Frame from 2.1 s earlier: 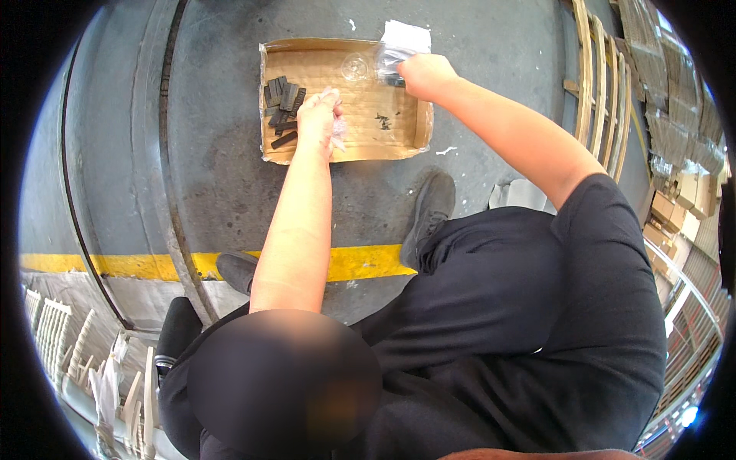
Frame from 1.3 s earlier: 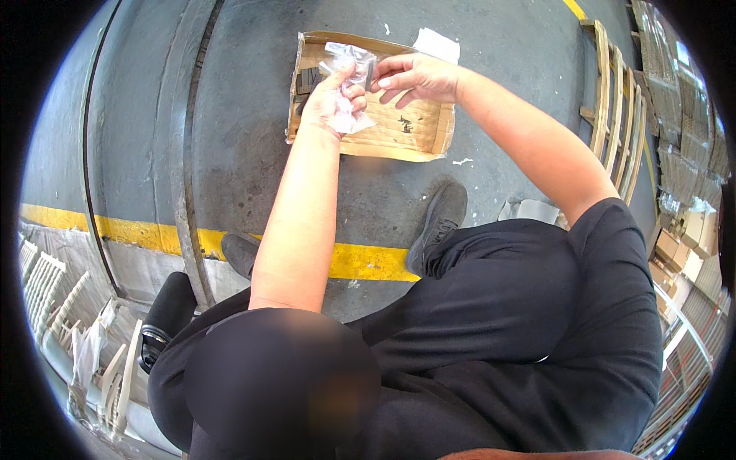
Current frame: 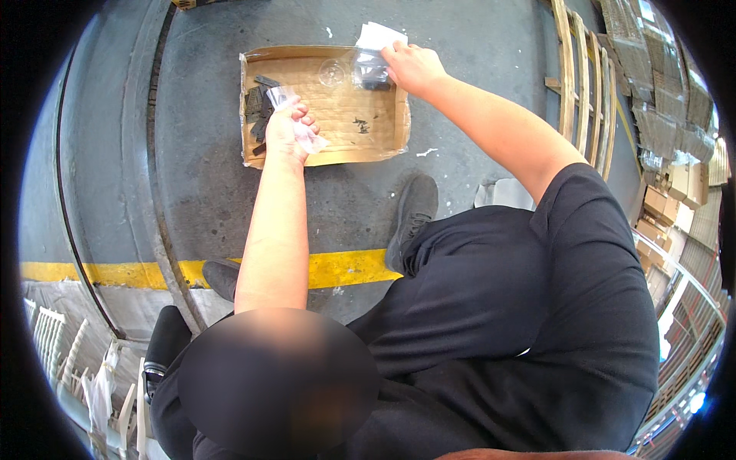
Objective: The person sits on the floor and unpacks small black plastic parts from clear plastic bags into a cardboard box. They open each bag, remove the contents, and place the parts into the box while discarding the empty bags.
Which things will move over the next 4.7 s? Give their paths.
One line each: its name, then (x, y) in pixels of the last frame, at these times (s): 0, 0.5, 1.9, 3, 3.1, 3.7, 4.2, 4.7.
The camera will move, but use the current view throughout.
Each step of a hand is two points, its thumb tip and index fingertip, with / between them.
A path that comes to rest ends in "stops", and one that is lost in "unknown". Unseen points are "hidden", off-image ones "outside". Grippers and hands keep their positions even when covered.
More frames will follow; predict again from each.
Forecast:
bunch of crumpled clear plastic bags: (306, 135) (313, 134) (308, 139) (299, 140) (301, 143) (298, 139) (287, 145) (295, 144)
small clear plastic bag: (371, 70) (365, 70) (364, 71) (284, 89) (282, 92) (275, 110) (267, 115) hidden
left hand: (299, 110)/(297, 97) (306, 102)/(305, 91) (318, 96)/(315, 89) (291, 92)/(301, 93) (291, 96)/(299, 97) (271, 102)/(290, 98) (276, 113)/(286, 103) (303, 97)/(299, 103)
right hand: (385, 67)/(387, 55) (373, 78)/(373, 66) (376, 72)/(372, 71) (301, 94)/(309, 96) (300, 96)/(308, 97) (293, 99)/(296, 103) (321, 76)/(343, 68) (376, 65)/(375, 62)

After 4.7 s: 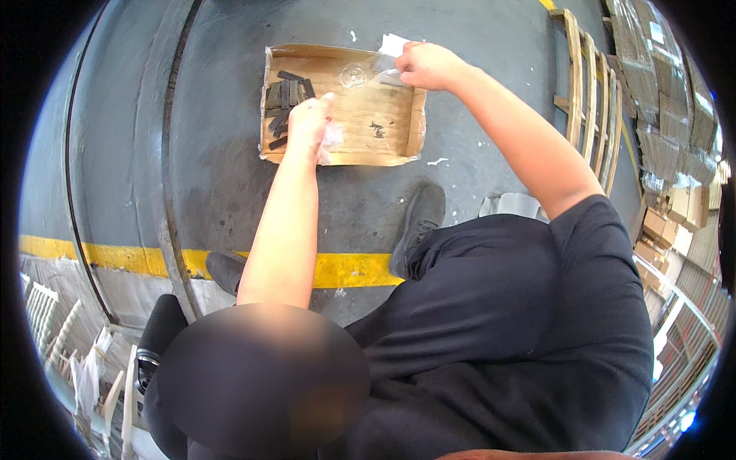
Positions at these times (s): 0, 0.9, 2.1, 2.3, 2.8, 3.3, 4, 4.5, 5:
bunch of crumpled clear plastic bags: (329, 139) (331, 141) (345, 134) (348, 136) (365, 127) (385, 125) (377, 156) stops
small clear plastic bag: (389, 69) (310, 97) (333, 107) hidden hidden hidden hidden hidden hidden
small clear plastic bag: hidden hidden hidden (412, 64) (415, 60) (408, 77) (393, 122) (406, 128) (406, 134)
left hand: (343, 95)/(338, 101) (325, 99)/(331, 106) (344, 101)/(347, 95) (345, 96)/(347, 101) (370, 92)/(373, 79) (415, 92)/(407, 88) (387, 122)/(384, 124) (394, 124)/(396, 126) (390, 125)/(391, 128)
right hand: (415, 75)/(414, 72) (330, 104)/(340, 110) (420, 73)/(428, 66) (429, 67)/(441, 61) (439, 57)/(437, 52) (429, 83)/(427, 86) (414, 133)/(418, 139) (417, 144)/(418, 150) (416, 143)/(415, 156)

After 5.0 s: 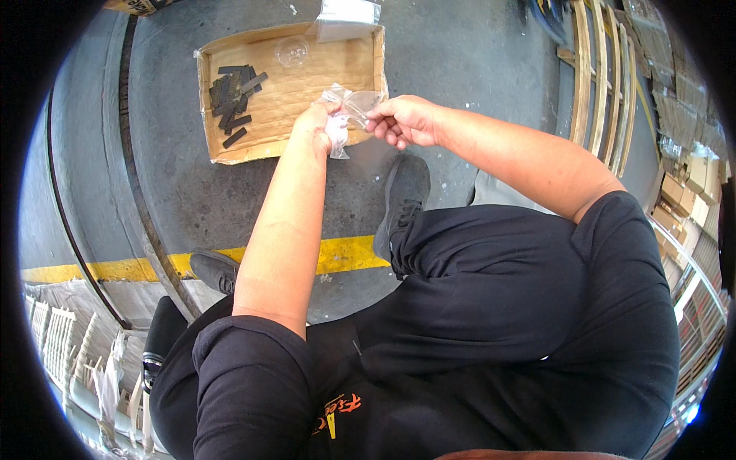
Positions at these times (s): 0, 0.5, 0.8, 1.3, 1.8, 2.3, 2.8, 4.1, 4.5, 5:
bunch of crumpled clear plastic bags: (337, 133) (338, 135) (339, 134) (338, 136) (330, 139) (313, 125) (303, 105) (309, 128) (303, 129) (336, 125)
small clear plastic bag: (355, 105) (354, 104) (353, 108) (352, 110) (351, 121) hidden hidden hidden hidden hidden
small clear plastic bag: hidden hidden hidden (340, 38) (340, 38) (344, 28) (348, 47) (346, 94) (346, 79) (353, 93)
left hand: (338, 97)/(341, 100) (339, 102)/(344, 105) (343, 102)/(347, 106) (341, 104)/(349, 106) (335, 104)/(343, 107) (318, 85)/(319, 89) (334, 68)/(315, 25) (309, 85)/(315, 80) (305, 77)/(330, 85) (337, 77)/(348, 79)
right hand: (365, 114)/(366, 129) (364, 110)/(367, 129) (369, 106)/(371, 124) (367, 116)/(371, 135) (363, 115)/(372, 126) (375, 28)/(376, 21) (379, 56)/(372, 50) (372, 98)/(376, 102) (374, 82)/(381, 87) (369, 100)/(373, 106)

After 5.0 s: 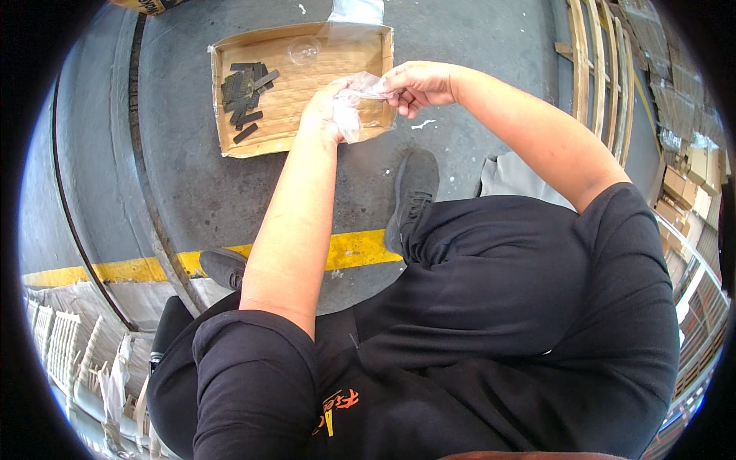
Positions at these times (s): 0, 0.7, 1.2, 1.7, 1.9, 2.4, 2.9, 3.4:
bunch of crumpled clear plastic bags: (346, 118) (347, 119) (352, 119) (356, 121) (352, 122) (355, 125) (340, 122) (320, 117)
small clear plastic bag: (363, 86) (366, 91) (368, 91) (366, 92) (365, 91) (367, 98) (362, 99) (343, 91)
left hand: (347, 72)/(357, 74) (334, 81)/(344, 77) (339, 80)/(346, 82) (344, 82)/(357, 85) (346, 85)/(358, 88) (346, 96)/(355, 93) (342, 79)/(346, 87) (328, 79)/(327, 75)
right hand: (379, 93)/(382, 99) (376, 100)/(379, 107) (383, 100)/(383, 109) (383, 97)/(385, 112) (384, 95)/(386, 111) (381, 94)/(387, 111) (375, 16)/(382, 13) (382, 17)/(385, 16)

